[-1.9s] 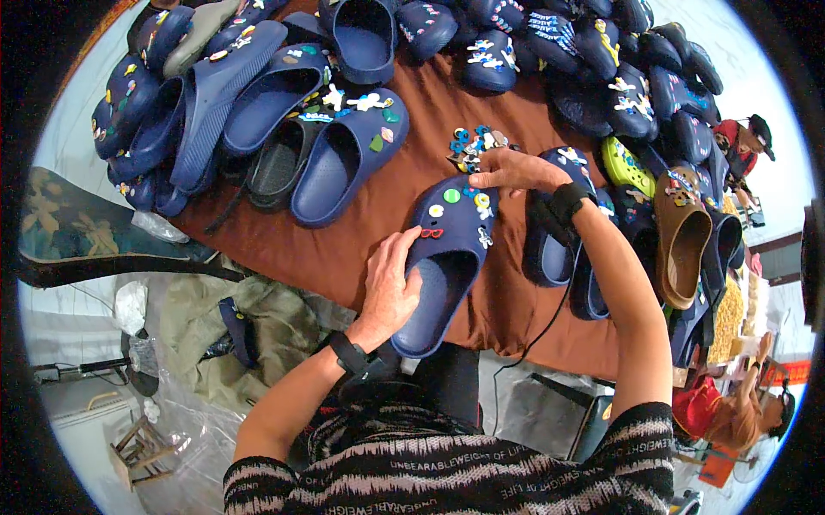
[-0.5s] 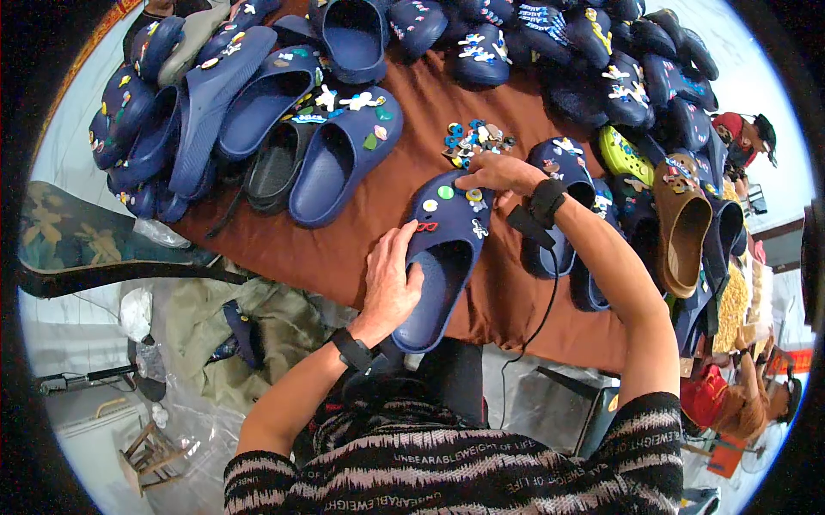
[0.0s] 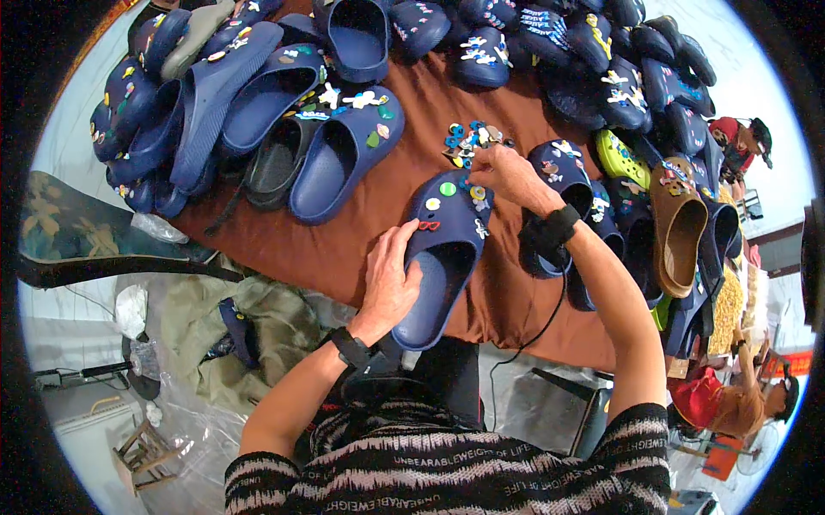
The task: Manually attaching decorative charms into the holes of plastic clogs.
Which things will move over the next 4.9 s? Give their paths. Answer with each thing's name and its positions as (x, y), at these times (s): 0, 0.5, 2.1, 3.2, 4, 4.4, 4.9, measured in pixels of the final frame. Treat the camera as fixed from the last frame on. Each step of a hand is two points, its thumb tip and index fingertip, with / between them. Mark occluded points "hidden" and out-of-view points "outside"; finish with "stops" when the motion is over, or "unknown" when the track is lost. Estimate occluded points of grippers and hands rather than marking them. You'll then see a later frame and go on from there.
right hand: (474, 181)/(477, 174) (470, 177)/(468, 173) (470, 186)/(478, 173) (465, 180)/(473, 174) (482, 134)/(487, 123) (483, 133)/(481, 123) (480, 155)/(477, 155)

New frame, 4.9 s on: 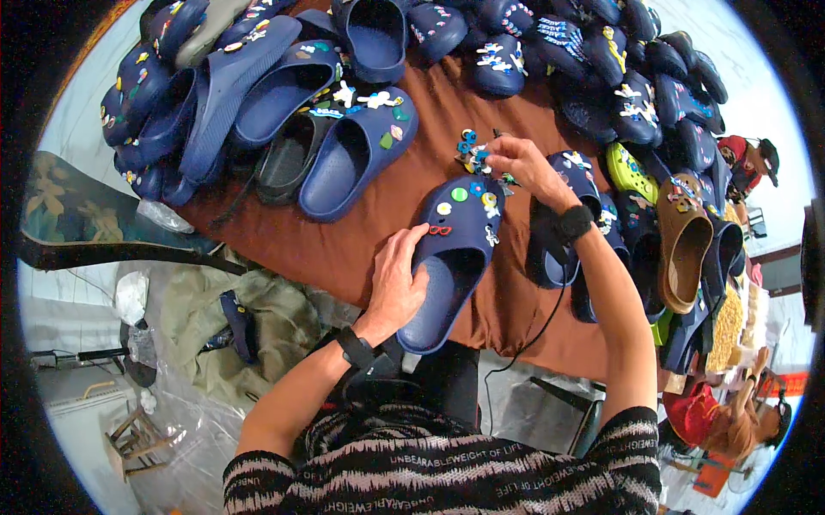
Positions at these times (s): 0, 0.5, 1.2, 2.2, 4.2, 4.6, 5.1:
navy clog with round charms and red glasses charm: (450, 260) (442, 264) (444, 267) (448, 269) (441, 258) (444, 252) (613, 215)
round blue charm: (476, 188) (476, 188) (476, 188) (476, 188) (476, 188) (480, 187) (635, 134)
small blue figure charm: (482, 157) (440, 217) (442, 223) (433, 218) (427, 217) (424, 217) (606, 159)
left hand: (419, 267)/(422, 225) (419, 267)/(422, 226) (417, 267)/(423, 228) (419, 267)/(420, 227) (415, 265)/(417, 222) (416, 262)/(410, 226) (410, 262)/(412, 239)
right hand: (487, 161)/(485, 161) (448, 217)/(443, 210) (458, 228)/(450, 226) (443, 223)/(433, 215) (511, 232)/(512, 229) (453, 291)/(469, 275) (639, 233)/(645, 231)

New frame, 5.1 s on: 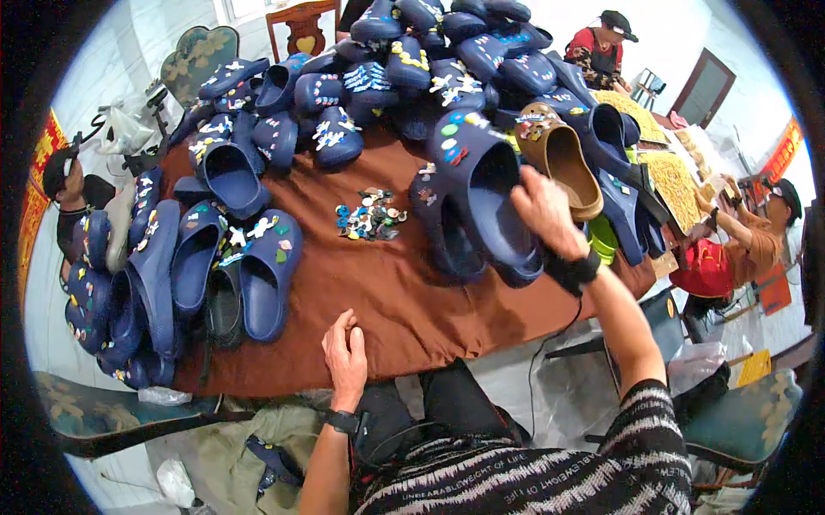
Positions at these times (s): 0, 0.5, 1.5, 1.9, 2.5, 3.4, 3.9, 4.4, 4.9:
navy clog with round charms and red glasses charm: (487, 191) (507, 184) (499, 183) stops
navy clog with white and yellow charms: (231, 167) (231, 167) (231, 167) (233, 170) (274, 217) (357, 310) stops
white figure charm: hidden hidden hidden hidden (264, 140) (345, 249) stops
left hand: (356, 331)/(349, 313) (370, 326)/(366, 312) (269, 213)/(256, 194) (224, 191)/(209, 190) (249, 232)/(241, 208) (320, 341)/(318, 328) (310, 334)/(319, 327) stops
right hand: (516, 188)/(522, 181) (525, 184)/(537, 175) (408, 296)/(410, 296) (406, 301)/(407, 300) (408, 295)/(408, 294) (415, 367)/(383, 381) (616, 349)/(578, 449) (640, 374)/(554, 472) (620, 440)/(555, 499)

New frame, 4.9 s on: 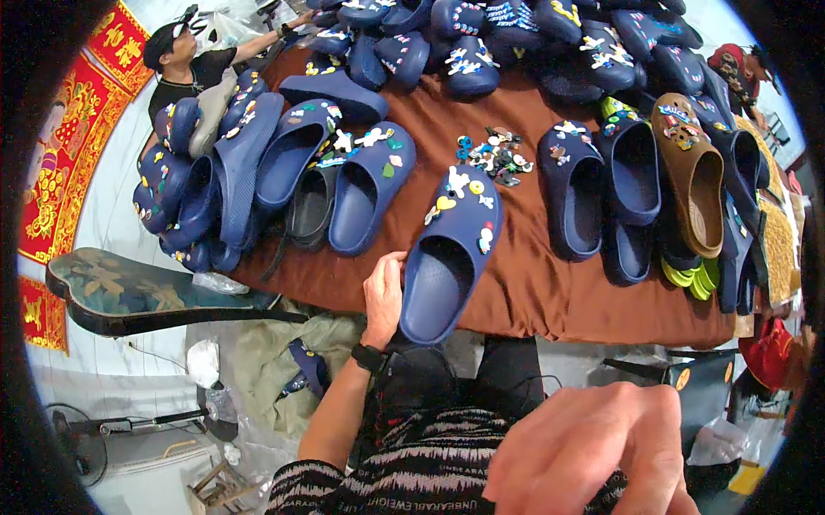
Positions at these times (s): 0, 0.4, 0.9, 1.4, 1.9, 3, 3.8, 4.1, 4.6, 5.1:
left hand: (392, 261)/(402, 255) (420, 263)/(406, 233) (432, 250)/(429, 223) (432, 251)/(429, 224) (427, 250)/(424, 226) stops
right hand: (665, 511)/outside (560, 434)/(502, 400) (459, 176)/(468, 161) (456, 187)/(459, 180) (473, 198)/(465, 186) (494, 168)/(496, 165) (478, 210)/(484, 195) (478, 193)/(492, 189) (513, 190)/(509, 190) (494, 201)/(497, 187)

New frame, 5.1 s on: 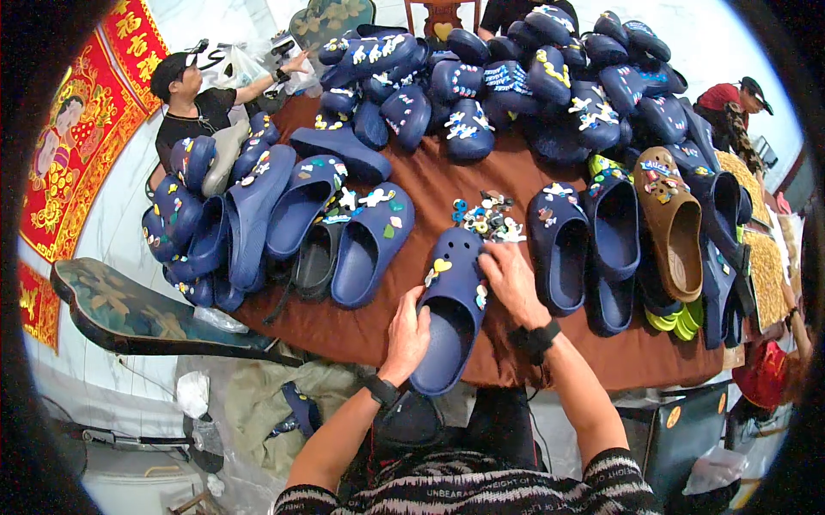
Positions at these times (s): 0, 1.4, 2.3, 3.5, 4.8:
left hand: (424, 308)/(419, 287) (430, 309)/(425, 285) (433, 305)/(428, 285) (431, 305)/(425, 285) (444, 301)/(438, 282)
right hand: (484, 260)/(487, 247) (433, 274)/(434, 268) (434, 267)/(450, 246) (478, 214)/(477, 212) (496, 284)/(499, 285)

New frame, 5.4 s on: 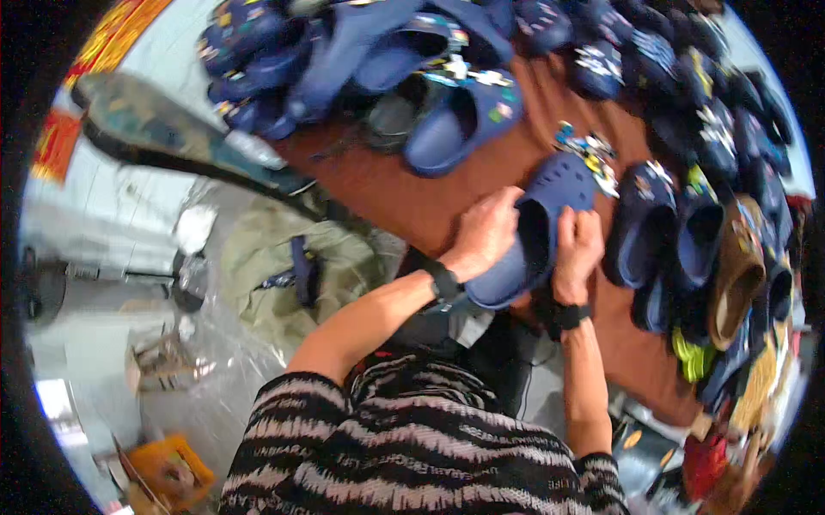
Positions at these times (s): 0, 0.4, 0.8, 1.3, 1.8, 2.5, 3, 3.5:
navy clog with white and yellow charms: (531, 232) (530, 230) (531, 230) (526, 221) (526, 220) (524, 221) (519, 219) (518, 216)
left hand: (511, 212)/(515, 191) (507, 213)/(512, 193) (508, 212)/(512, 191) (500, 207)/(502, 187) (501, 206)/(503, 186) (498, 206)/(499, 185) stops
right hand: (566, 211)/(570, 228) (569, 219)/(576, 231) (572, 230)/(571, 230) (590, 219)/(582, 215) (562, 204)/(573, 203) (572, 220)/(564, 220) (560, 223)/(555, 222) (567, 212)/(568, 201)

